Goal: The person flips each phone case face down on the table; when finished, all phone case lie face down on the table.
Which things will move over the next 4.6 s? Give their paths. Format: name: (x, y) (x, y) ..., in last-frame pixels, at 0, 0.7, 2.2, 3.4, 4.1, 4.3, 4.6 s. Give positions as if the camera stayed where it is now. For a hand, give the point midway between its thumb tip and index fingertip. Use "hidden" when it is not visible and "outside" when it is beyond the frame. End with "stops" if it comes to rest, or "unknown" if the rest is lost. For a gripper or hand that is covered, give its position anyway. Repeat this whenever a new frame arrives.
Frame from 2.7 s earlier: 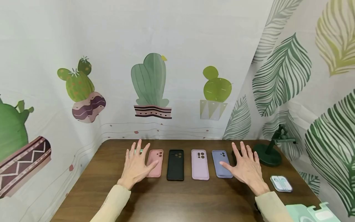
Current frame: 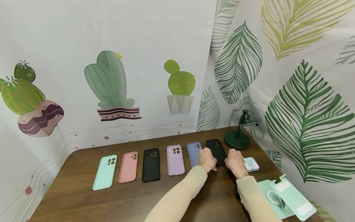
left hand: (214, 161) (214, 161) (224, 153) (217, 157) stops
right hand: (231, 160) (232, 160) (225, 155) (228, 161) stops

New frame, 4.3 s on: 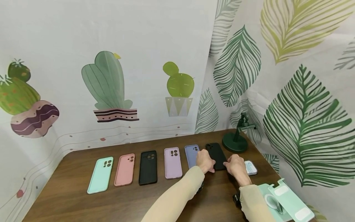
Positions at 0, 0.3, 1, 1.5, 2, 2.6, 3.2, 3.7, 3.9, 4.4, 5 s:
left hand: (213, 161) (215, 162) (205, 162) (192, 165) (190, 164) (189, 164) (191, 165) (196, 163) (200, 162) stops
right hand: (228, 164) (228, 162) (215, 160) (205, 164) (205, 167) (208, 167) (208, 166) (205, 162) (205, 162) (204, 161) (202, 166)

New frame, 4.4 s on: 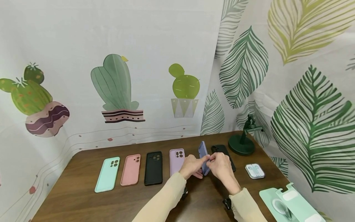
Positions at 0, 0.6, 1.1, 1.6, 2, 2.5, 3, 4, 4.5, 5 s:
left hand: (208, 162) (205, 161) (201, 160) (198, 163) (198, 166) (197, 168) (196, 168) (187, 166) (172, 168) (172, 172)
right hand: (210, 162) (207, 168) (206, 170) (208, 169) (211, 168) (211, 169) (210, 168) (194, 167) (187, 172) (187, 174)

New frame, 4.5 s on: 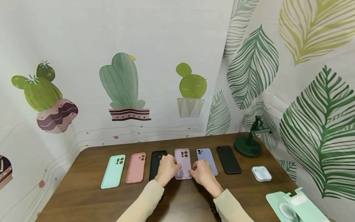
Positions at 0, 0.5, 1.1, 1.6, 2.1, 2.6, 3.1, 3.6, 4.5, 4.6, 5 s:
left hand: (177, 168) (177, 172) (176, 172) (177, 172) (182, 170) (187, 166) (189, 165) (188, 164) (182, 161) stops

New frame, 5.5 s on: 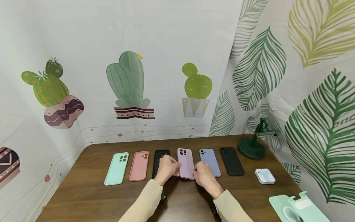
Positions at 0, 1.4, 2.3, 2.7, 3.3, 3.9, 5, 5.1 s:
left hand: (181, 167) (180, 172) (166, 166) (156, 169) (155, 171) (155, 171) (160, 171) (161, 170)
right hand: (194, 175) (196, 174) (179, 171) (171, 171) (169, 176) (173, 175) (171, 172) (172, 172)

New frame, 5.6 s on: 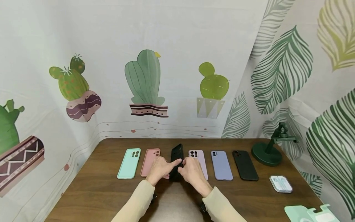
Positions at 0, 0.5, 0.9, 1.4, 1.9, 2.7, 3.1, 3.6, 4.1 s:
left hand: (176, 167) (179, 165) (178, 164) (173, 162) (170, 162) (168, 165) (168, 167) stops
right hand: (182, 167) (182, 166) (181, 165) (180, 174) (177, 176) (181, 176) stops

